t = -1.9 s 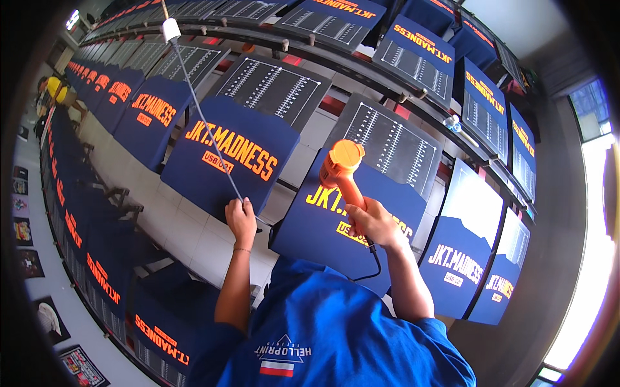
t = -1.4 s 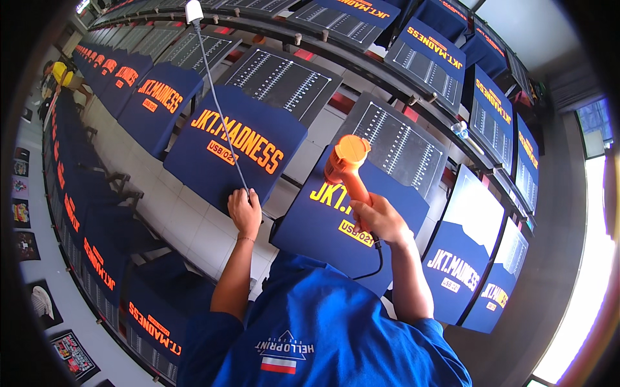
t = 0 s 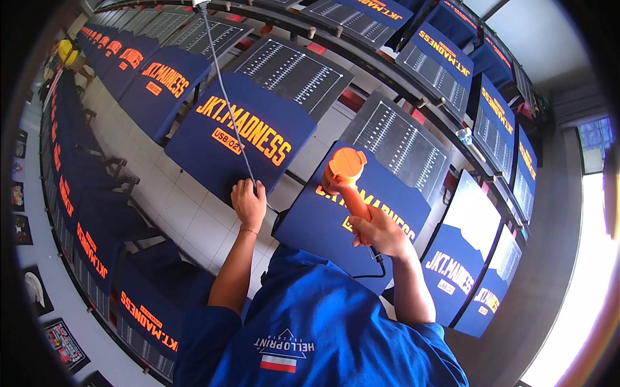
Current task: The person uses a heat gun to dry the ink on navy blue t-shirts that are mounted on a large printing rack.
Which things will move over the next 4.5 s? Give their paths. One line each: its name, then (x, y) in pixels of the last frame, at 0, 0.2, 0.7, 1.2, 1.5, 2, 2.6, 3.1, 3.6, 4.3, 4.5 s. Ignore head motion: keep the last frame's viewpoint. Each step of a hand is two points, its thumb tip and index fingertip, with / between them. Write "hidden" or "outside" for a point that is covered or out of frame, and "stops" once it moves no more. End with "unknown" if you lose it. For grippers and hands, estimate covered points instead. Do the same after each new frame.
orange heat gun: (348, 182) (351, 186) (362, 168) (358, 195) (364, 175) (378, 176) (380, 175) (374, 193) (374, 200) (388, 201) (391, 192)
gray power cord: (229, 111) (231, 111) (234, 110) (238, 111) (236, 108) (237, 111) (238, 109) (240, 110) (273, 92) (301, 79) (301, 79)
left hand: (258, 182)/(253, 186) (258, 182)/(253, 187) (258, 182)/(253, 187) (258, 182)/(252, 187) (257, 182)/(252, 188) (257, 182)/(252, 188) (257, 181)/(251, 187) (256, 181)/(251, 186) (286, 170)/(281, 165) (268, 141)/(257, 123) (214, 133)/(200, 125)
right hand: (350, 218)/(355, 226) (356, 222)/(359, 230) (363, 201)/(364, 209) (364, 229)/(367, 239) (366, 211)/(367, 220) (378, 210)/(377, 219) (379, 206)/(376, 216) (374, 226)/(375, 236) (369, 233)/(368, 240) (378, 233)/(375, 242) (380, 223)/(378, 232)

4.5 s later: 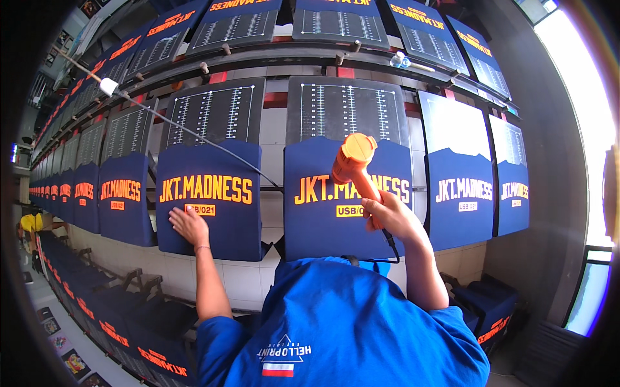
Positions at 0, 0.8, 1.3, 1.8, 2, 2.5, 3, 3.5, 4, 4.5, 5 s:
orange heat gun: (356, 166) (368, 168) (369, 166) (374, 187) (376, 185) (381, 161) (380, 186) (392, 189) (392, 161) (391, 188) (391, 166)
left hand: (188, 206)/(173, 208) (229, 200)/(212, 190) (205, 212)/(189, 210) (198, 212)/(182, 209) (204, 211)/(188, 207) (227, 217)/(209, 208) (200, 197)/(183, 196) (242, 205)/(222, 197) (307, 214)/(289, 197) (312, 186)/(297, 169) (322, 212)/(307, 193)
right hand: (362, 201)/(368, 207) (372, 202)/(375, 210) (373, 200)/(376, 209) (377, 223)/(378, 228) (380, 222)/(381, 228) (381, 193)/(383, 204) (385, 222)/(386, 228) (398, 222)/(397, 229) (398, 192)/(398, 202) (402, 222)/(403, 226) (400, 200)/(399, 206)

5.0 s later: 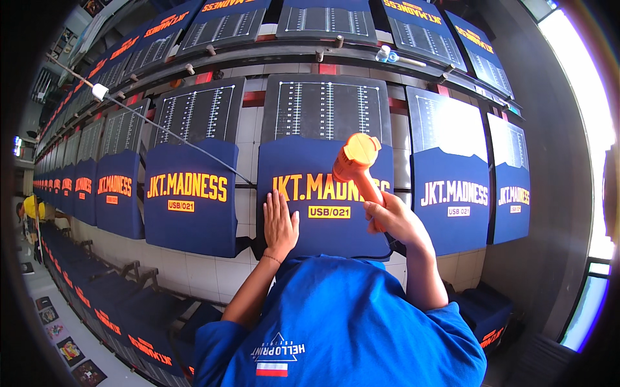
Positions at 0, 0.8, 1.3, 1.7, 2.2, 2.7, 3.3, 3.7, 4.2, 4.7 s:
orange heat gun: (358, 166) (374, 191) (375, 168) (381, 190) (390, 172) (388, 169) (390, 193) (403, 198) (404, 193) (400, 180)
left hand: (296, 213)/(280, 192) (288, 177)/(276, 159) (292, 215)/(280, 193) (281, 161)/(267, 144) (296, 216)/(286, 193) unknown
right hand: (366, 203)/(369, 209) (380, 230)/(381, 234) (379, 204)/(381, 213) (384, 228)/(386, 235) (390, 206)/(389, 212) (389, 204)/(387, 212) (390, 231)/(389, 236) (399, 232)/(397, 239) (400, 228)/(397, 235) (396, 213)/(394, 221)

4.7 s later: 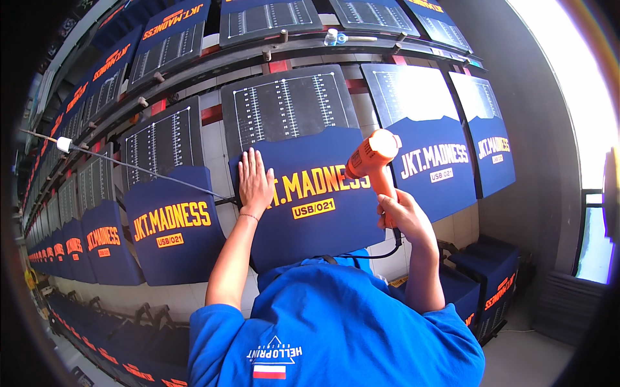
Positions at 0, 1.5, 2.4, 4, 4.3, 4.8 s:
orange heat gun: (376, 162) (390, 157) (395, 179) (351, 198) (343, 200) (330, 202)
left hand: (269, 170)/(256, 151) (279, 220)/(267, 198) (277, 214)/(264, 193) (273, 229)/(256, 211) unknown
right hand: (380, 196)/(380, 203) (390, 188)/(388, 196) (395, 212)/(393, 216) (360, 235)/(364, 239) (352, 238)/(356, 242) (341, 240)/(346, 244)

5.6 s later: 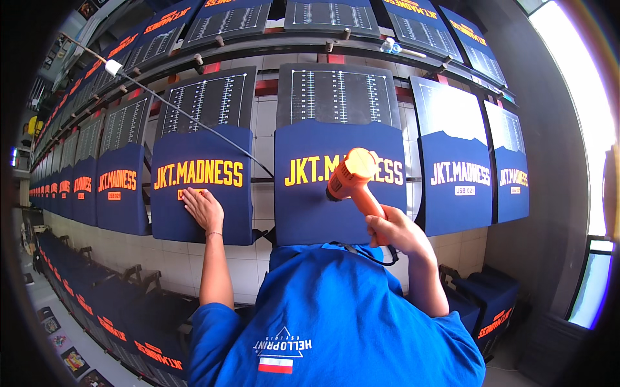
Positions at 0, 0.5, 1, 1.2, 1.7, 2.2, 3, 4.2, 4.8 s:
orange heat gun: (356, 180) (351, 180) (351, 177) (349, 166) (293, 168) (351, 173) (516, 189) (516, 169) (512, 164)
gray power cord: (197, 122) (197, 122) (197, 122) (197, 122) (197, 122) (187, 133) (476, 237) (406, 133) (418, 138)
left hand: (202, 190)/(185, 189) (198, 189)/(182, 187) (192, 196)/(177, 195) (200, 197)/(185, 195) (226, 191)/(208, 183) (210, 148)/(219, 149) (413, 229)/(412, 234) (358, 165)/(351, 163) (343, 183)/(323, 176)
right hand: (366, 218)/(368, 224) (360, 218)/(363, 224) (362, 215)/(363, 220) (353, 206)/(355, 213) (303, 208)/(308, 211) (355, 219)/(353, 209) (510, 212)/(507, 211) (516, 187)/(510, 192) (514, 183)/(508, 189)

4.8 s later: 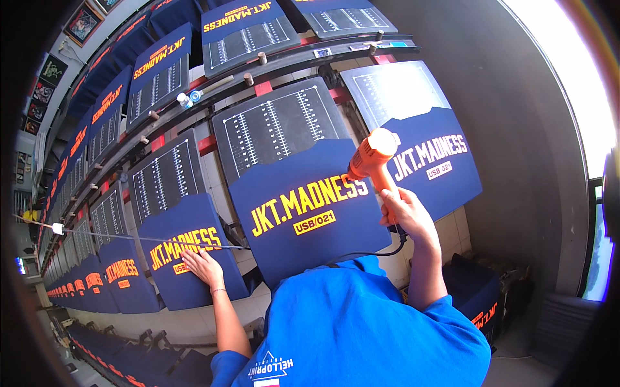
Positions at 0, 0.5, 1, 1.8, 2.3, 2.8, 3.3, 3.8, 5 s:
orange heat gun: (375, 160) (383, 171) (391, 182) (371, 181) (370, 173) (362, 162) (359, 162) (346, 160) (357, 176)
left hand: (199, 251)/(183, 250) (182, 267)/(171, 273) (191, 271)/(178, 274) (185, 263)/(172, 266) (213, 248)/(196, 244) (243, 274)/(238, 268) (284, 286)/(281, 281) (306, 286)/(301, 274) (197, 315)/(194, 317)
right hand: (382, 191)/(381, 201) (391, 204)/(389, 212) (398, 215)/(395, 222) (383, 215)/(382, 222) (380, 207)/(381, 215) (372, 194)/(373, 202) (374, 192)/(373, 200) (361, 188)/(365, 198) (368, 208)/(370, 216)

